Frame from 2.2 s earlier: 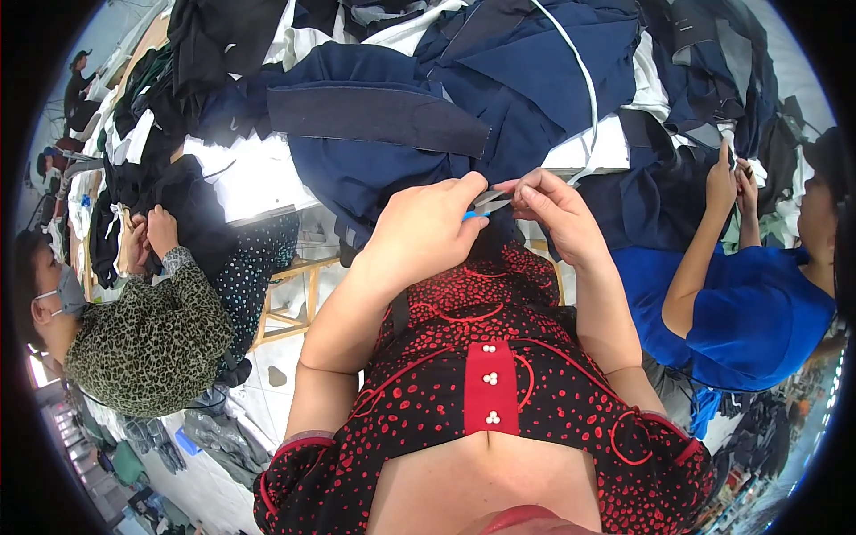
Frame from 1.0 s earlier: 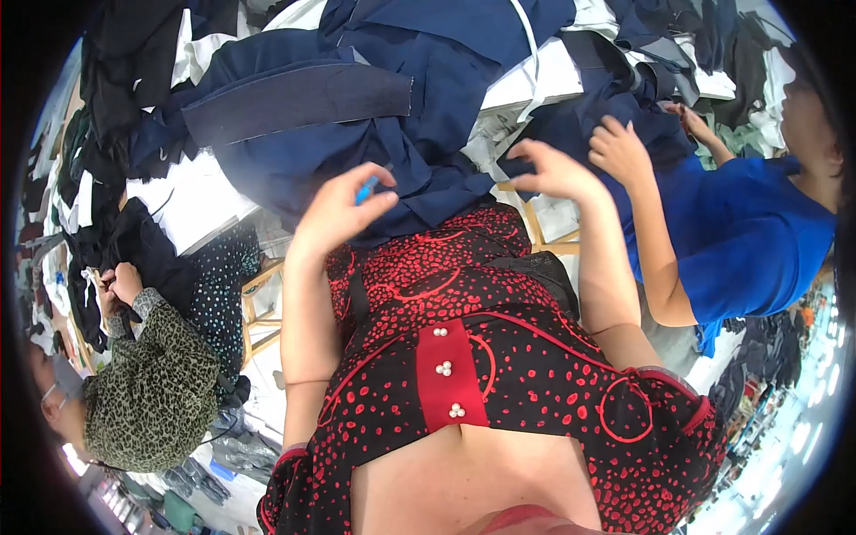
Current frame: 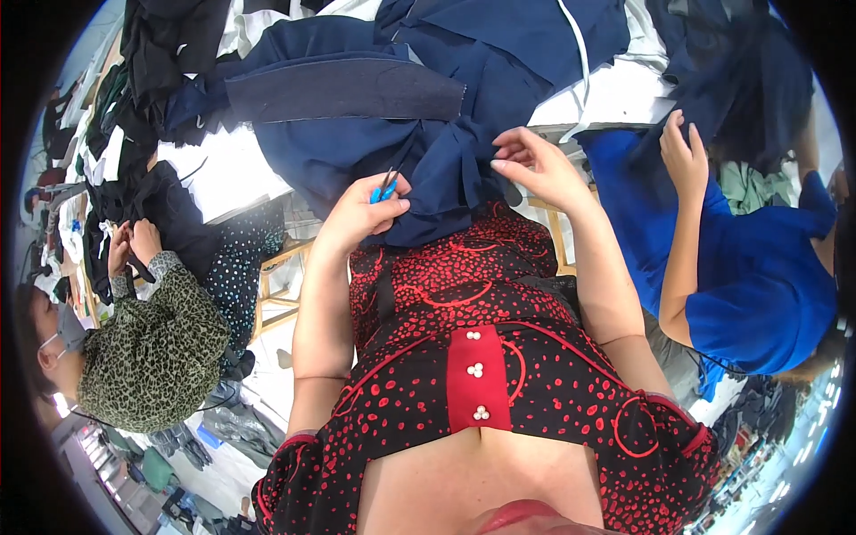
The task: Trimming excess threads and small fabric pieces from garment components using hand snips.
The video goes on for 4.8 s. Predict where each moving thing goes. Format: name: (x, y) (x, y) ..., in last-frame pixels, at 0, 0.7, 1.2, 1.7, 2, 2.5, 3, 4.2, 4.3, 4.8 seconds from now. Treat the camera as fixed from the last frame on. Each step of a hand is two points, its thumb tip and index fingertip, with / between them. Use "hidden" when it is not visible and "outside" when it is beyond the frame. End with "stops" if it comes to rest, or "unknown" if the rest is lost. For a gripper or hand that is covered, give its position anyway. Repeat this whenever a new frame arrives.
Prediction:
blue thread snips: (385, 189) (261, 163) (480, 264) (310, 163) (275, 171) (281, 148) (287, 122) (442, 192) (401, 175) (336, 175)
navy garment with grey waistband: (374, 140) (370, 140) (451, 154) (445, 168) (414, 164) (288, 95) (361, 131) (401, 134) (393, 126) (338, 131)
left hand: (409, 206)/(406, 197) (263, 139)/(260, 139) (461, 271)/(468, 259) (328, 161)/(324, 158) (282, 148)/(277, 141) unknown
right hand: (495, 168)/(499, 145) (550, 200)/(544, 195) (531, 163)/(520, 132) (581, 152)/(554, 147) (514, 192)/(506, 170) outside (475, 184)/(484, 154) (575, 130)/(563, 105) (585, 128)/(571, 111) (465, 209)/(449, 122)

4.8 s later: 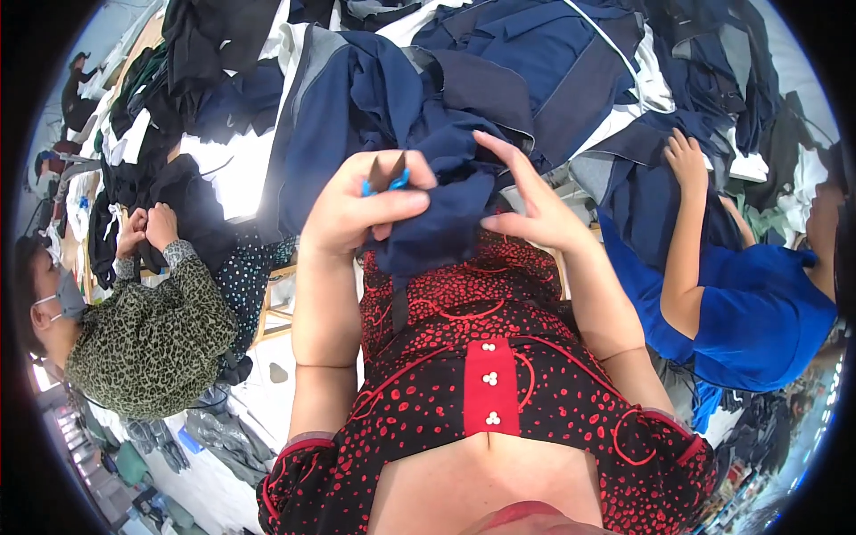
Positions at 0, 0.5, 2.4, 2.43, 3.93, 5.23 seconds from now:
blue thread snips: (385, 179) (303, 196) (339, 229) (331, 224) (457, 145) (495, 203)
left hand: (421, 202)/(424, 193) (329, 222)/(330, 203) (355, 237)/(360, 222) (349, 230)/(358, 211) (478, 149)/(477, 145) (485, 211)/(486, 198)
right hand: (488, 226)/(480, 148) (490, 227)/(477, 184) (499, 493)/(401, 482) (497, 490)/(406, 477) (506, 167)/(487, 174) (561, 221)/(553, 204)

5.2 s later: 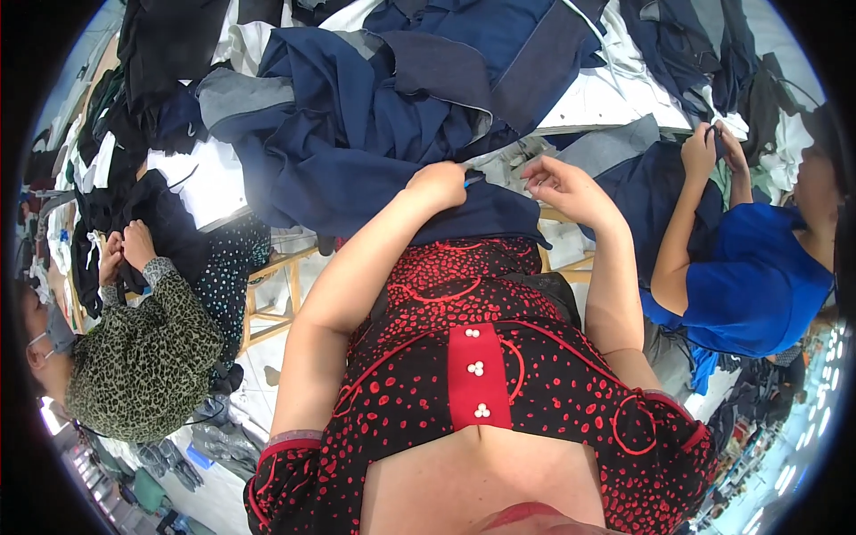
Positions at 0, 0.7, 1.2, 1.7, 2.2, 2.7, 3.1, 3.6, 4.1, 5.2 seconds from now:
blue thread snips: (467, 182) (372, 250) (446, 194) (425, 160) (448, 203) (442, 203) (431, 206) (414, 210) (414, 211) (444, 214)
navy garment with grey waistband: (368, 140) (362, 140) (367, 143) (365, 138) (365, 137) (365, 133) (370, 133) (358, 134) (353, 130) (352, 128)
left hand: (456, 190)/(457, 177) (364, 250)/(379, 233) (449, 196)/(454, 184) (437, 163)/(440, 154) (449, 216)/(445, 206) (450, 218)/(450, 212) (457, 216)/(457, 210) (445, 215)/(448, 208) (444, 218)/(441, 215) (459, 207)/(456, 198)
right hand: (535, 193)/(526, 177) (528, 194)/(523, 184) (502, 222)/(500, 212) (508, 242)/(503, 238) (508, 245)/(503, 240) (478, 224)/(481, 208) (486, 230)/(490, 215) (489, 227)/(477, 215) (472, 232)/(470, 221) (475, 218)/(469, 213)

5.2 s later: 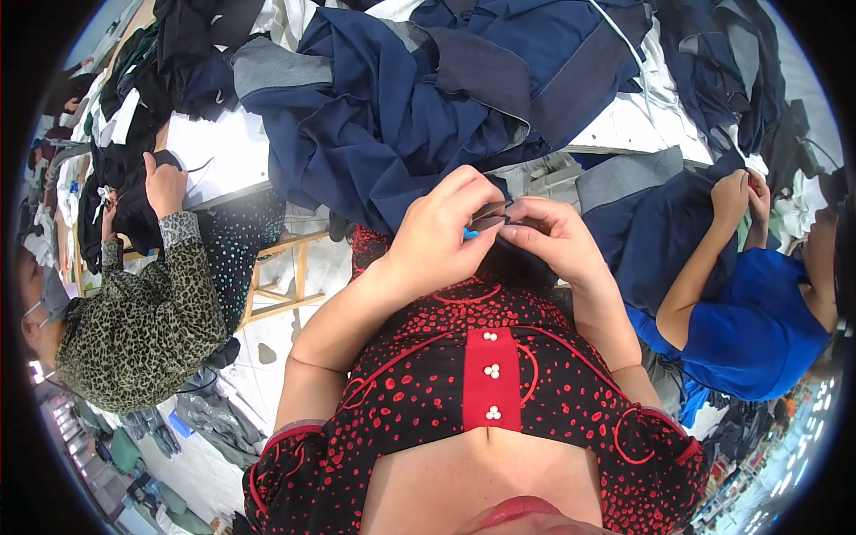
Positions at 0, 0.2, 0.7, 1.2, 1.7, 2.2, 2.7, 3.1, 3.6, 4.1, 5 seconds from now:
blue thread snips: (476, 229) (451, 194) (449, 194) (444, 175) (478, 233) (479, 212) (478, 225) (507, 230) (452, 193) (461, 212) (446, 200)
navy garment with grey waistband: (388, 120) (392, 120) (394, 120) (389, 110) (379, 117) (373, 117) (372, 118) (374, 116) (369, 113) (375, 119) (382, 120)
left hand: (492, 223)/(492, 213) (482, 196)/(474, 192) (483, 196)/(478, 194) (478, 188)/(471, 192) (468, 232)/(482, 214) (476, 213)/(480, 202) (480, 227)/(491, 212) (491, 231)/(495, 213) (492, 213)/(491, 214) (493, 224)/(487, 217) unknown
right hand: (506, 236)/(500, 229) (509, 234)/(502, 228) (516, 235)/(507, 229) (513, 235)/(502, 223) (508, 240)/(501, 236) (501, 237)/(490, 229) (509, 238)/(499, 229) (502, 236)/(494, 223) (531, 223)/(515, 216) (527, 229)/(520, 224) (517, 227)/(508, 227)

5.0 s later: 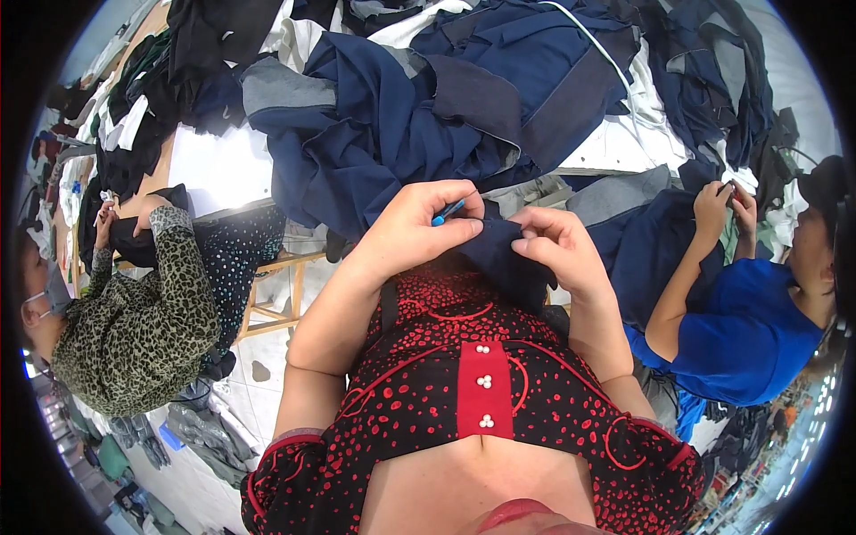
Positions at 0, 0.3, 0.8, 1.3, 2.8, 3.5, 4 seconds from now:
blue thread snips: (447, 217) (442, 213) (424, 200) (433, 219) hidden (240, 172) (240, 172)
navy garment with grey waistband: (388, 140) (388, 142) (372, 131) (358, 141) (355, 163) (372, 145) (396, 193)
right hand: (513, 245)/(504, 245) (521, 245)/(507, 237) (515, 314)/(487, 242) outside (545, 269)/(532, 249) (451, 240)/(443, 214) (465, 193)/(459, 149)

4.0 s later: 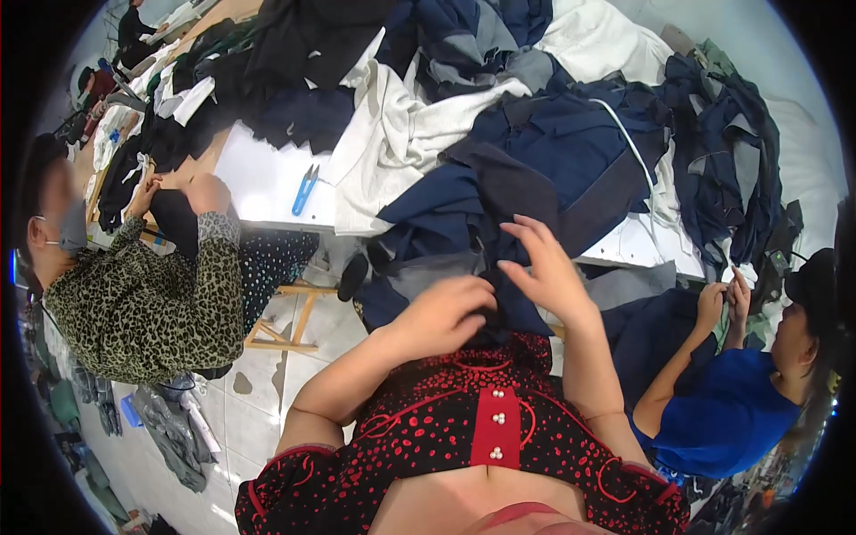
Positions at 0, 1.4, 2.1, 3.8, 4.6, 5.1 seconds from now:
navy garment with grey waistband: (461, 254) (467, 257) (472, 355) (383, 210) (402, 125) (420, 104)
left hand: (480, 323)/(491, 307) (455, 277)/(454, 264) (353, 263)/(373, 246) unknown
right hand: (508, 266)/(510, 227) (528, 223)/(546, 172) (442, 256)/(422, 184) (631, 17)/outside outside unknown

